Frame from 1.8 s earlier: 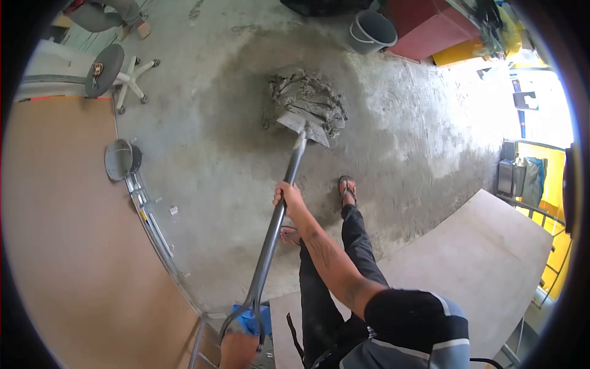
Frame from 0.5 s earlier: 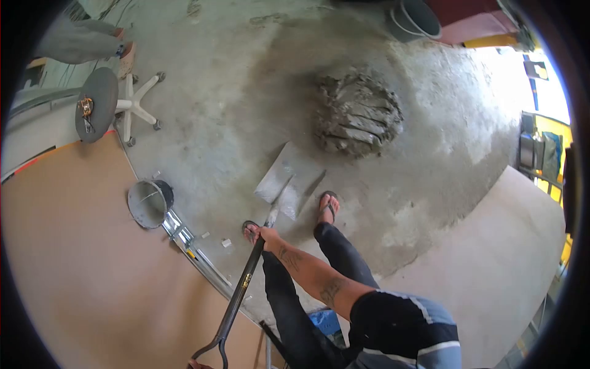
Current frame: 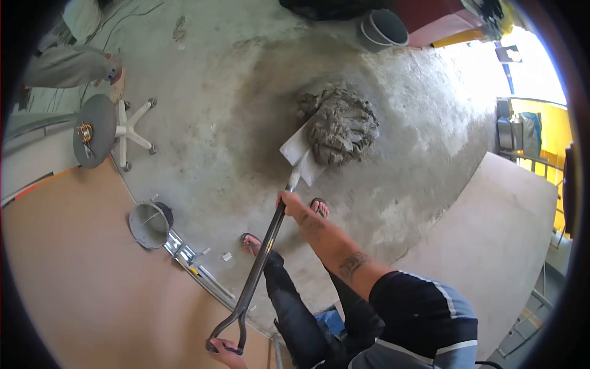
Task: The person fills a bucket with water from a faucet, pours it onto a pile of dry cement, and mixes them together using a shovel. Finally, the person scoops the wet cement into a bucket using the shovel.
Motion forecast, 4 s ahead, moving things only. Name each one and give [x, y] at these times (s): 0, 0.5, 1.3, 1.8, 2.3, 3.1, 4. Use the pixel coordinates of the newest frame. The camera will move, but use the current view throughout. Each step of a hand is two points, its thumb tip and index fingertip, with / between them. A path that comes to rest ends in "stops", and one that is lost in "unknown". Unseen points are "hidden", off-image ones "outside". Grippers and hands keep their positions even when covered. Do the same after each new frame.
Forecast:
metal shovel with D-handle: [276, 221] [360, 185] [309, 194] [249, 200] [197, 106] [230, 54] [324, 76]
pile of wet cement: [339, 125] [350, 119] [355, 122] [346, 117] [355, 101] [345, 79] [388, 89]
left hand: [211, 334]/[223, 339] [340, 324]/[334, 328] [246, 342]/[243, 342] [150, 319]/[146, 317] [26, 157]/[27, 182] [127, 11]/[116, 24] [86, 103]/[76, 84]
right hand: [280, 191]/[280, 193] [347, 139]/[352, 144] [306, 160]/[309, 163] [280, 159]/[281, 164] [231, 96]/[229, 102] [254, 71]/[254, 71] [331, 82]/[330, 85]

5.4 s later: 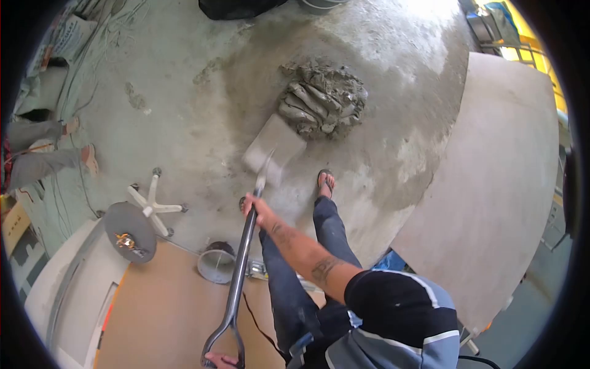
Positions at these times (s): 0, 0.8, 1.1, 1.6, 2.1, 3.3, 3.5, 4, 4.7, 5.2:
metal shovel with D-handle: [249, 226] [282, 208] [302, 198] [392, 182] [368, 202] [379, 228] [406, 234] [412, 237] [400, 196] [429, 180]
pile of wet cement: [322, 100] [315, 107] [329, 104] [356, 100] [350, 95] [349, 113] [358, 118] [357, 127] [365, 152] [389, 147]
left hand: [218, 353]/[222, 359] [235, 293]/[244, 297] [304, 309]/[291, 315] [415, 291]/[411, 300] [370, 309]/[368, 311] [393, 304]/[392, 303] [433, 310]/[432, 312] [445, 302]/[448, 299] [429, 248]/[435, 244] [479, 210]/[478, 216]
right hand: [245, 192]/[249, 199] [282, 179]/[283, 179] [293, 146]/[297, 148] [361, 132]/[367, 141] [356, 172]/[358, 173] [362, 205]/[363, 206] [381, 208]/[384, 209] [389, 223]/[390, 222] [376, 178]/[376, 177] [382, 157]/[386, 157]

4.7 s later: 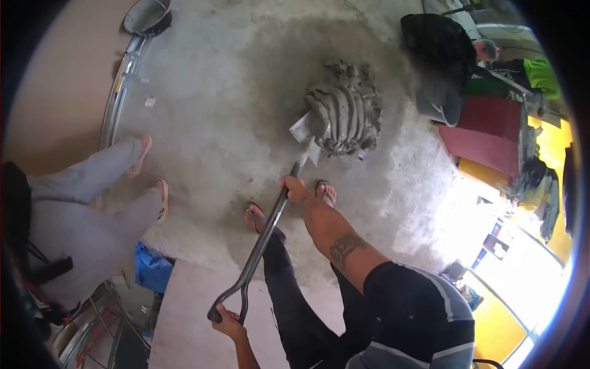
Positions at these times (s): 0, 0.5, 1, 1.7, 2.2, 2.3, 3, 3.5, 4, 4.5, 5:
metal shovel with D-handle: [277, 212] [368, 202] [390, 189] [391, 230] [415, 282] [410, 271] [384, 226] [418, 229] [429, 178] [420, 207] [403, 223]
pile of wet cement: [343, 113] [389, 108] [411, 103] [409, 138] [414, 174] [414, 174] [391, 170] [423, 168] [414, 112] [415, 132] [401, 142]
left hand: [217, 302]/[227, 310] [359, 338]/[350, 342] [391, 316]/[391, 315] [399, 319]/[398, 319] [428, 353]/[426, 354] unknown
right hand: [281, 177]/[282, 177] [350, 129]/[354, 134] [375, 154]/[375, 157] [371, 192]/[371, 192] [389, 229]/[394, 231] unknown

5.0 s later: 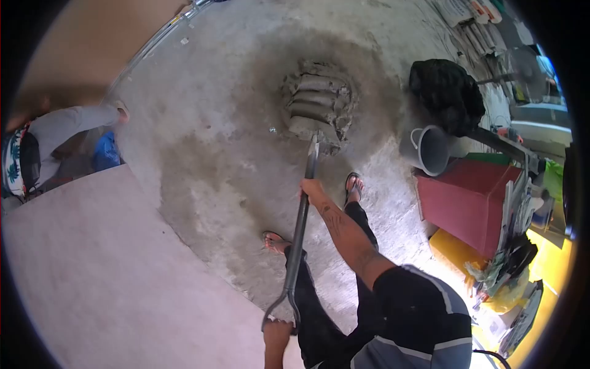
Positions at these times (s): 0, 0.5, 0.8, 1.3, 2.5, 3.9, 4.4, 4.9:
metal shovel with D-handle: [302, 212] [300, 231] [253, 248] [263, 207] [333, 166] [164, 145] [223, 84] [243, 81]
pile of wet cement: [319, 104] [318, 108] [307, 114] [298, 101] [328, 65] [299, 71] [299, 66] [317, 73]
left hand: [291, 329]/[291, 329] [295, 348]/[294, 347] outside [215, 303]/[223, 308] [317, 304]/[313, 304] [62, 234]/[72, 253] [133, 125]/[136, 135] [122, 188]/[121, 180]
right hand: [300, 180]/[301, 183] [295, 197]/[297, 201] [253, 215]/[255, 219] [263, 193]/[265, 196] [325, 129]/[325, 132] [201, 123]/[200, 128] [247, 78]/[244, 82] [277, 65]/[275, 69]

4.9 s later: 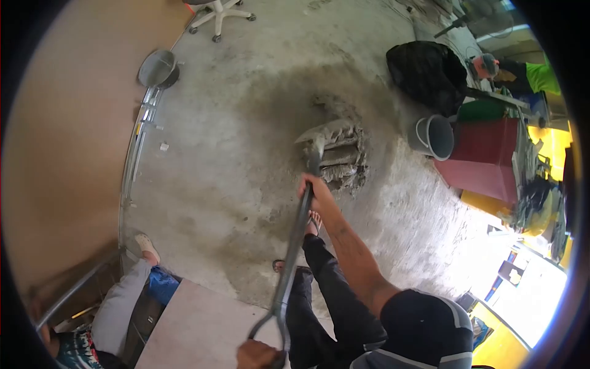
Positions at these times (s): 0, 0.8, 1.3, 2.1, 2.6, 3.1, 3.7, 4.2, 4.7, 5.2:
metal shovel with D-handle: [301, 221] [314, 274] [311, 284] [200, 136] [279, 59] [303, 138] [313, 219] [343, 294] [344, 308] [340, 286]
pile of wet cement: [336, 150] [337, 159] [358, 165] [335, 140] [343, 134] [352, 143] [342, 145] [346, 167] [345, 175] [345, 175]
left hand: [276, 352]/[271, 348] outside outside [91, 156]/[95, 169] [182, 39]/[176, 49] [179, 218]/[170, 210] [234, 354]/[229, 355] outside outside outside
right hand: [305, 171]/[307, 178] [314, 236]/[314, 239] [311, 226]/[312, 232] [215, 132]/[215, 132] [302, 65]/[302, 66] [320, 127]/[319, 133] [318, 185]/[316, 187] [342, 230]/[344, 234] [343, 269]/[346, 276] [335, 263]/[339, 267]

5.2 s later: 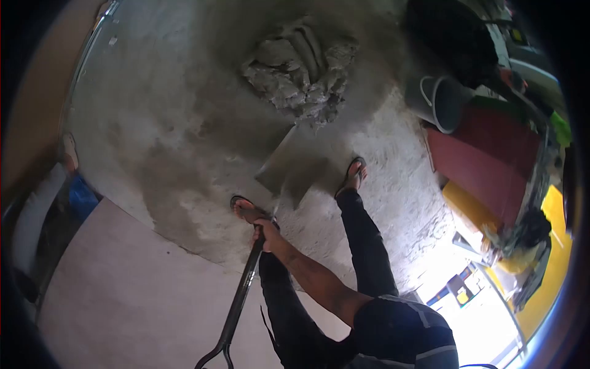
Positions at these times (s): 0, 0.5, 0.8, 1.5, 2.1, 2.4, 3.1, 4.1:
metal shovel with D-handle: [257, 247] [300, 189] [290, 195] [214, 211] [292, 176] [326, 98] [243, 138] [252, 125]
pile of wet cement: [300, 74] [276, 75] [266, 77] [253, 59] [305, 3] [304, 25] [355, 14] [338, 41]
left hand: [210, 363]/[208, 368] [232, 283]/[233, 286] [213, 282]/[223, 285] [139, 311]/[149, 319] [185, 328]/[196, 338] [210, 247]/[219, 266] [99, 311]/[116, 331] [49, 222]/[59, 247]
right hand: [262, 211]/[266, 218] [314, 154]/[313, 157] [307, 148]/[322, 147] [241, 144]/[273, 132] [314, 114]/[343, 104] [343, 62]/[360, 64] [269, 92]/[289, 96] [308, 90]/[324, 103]

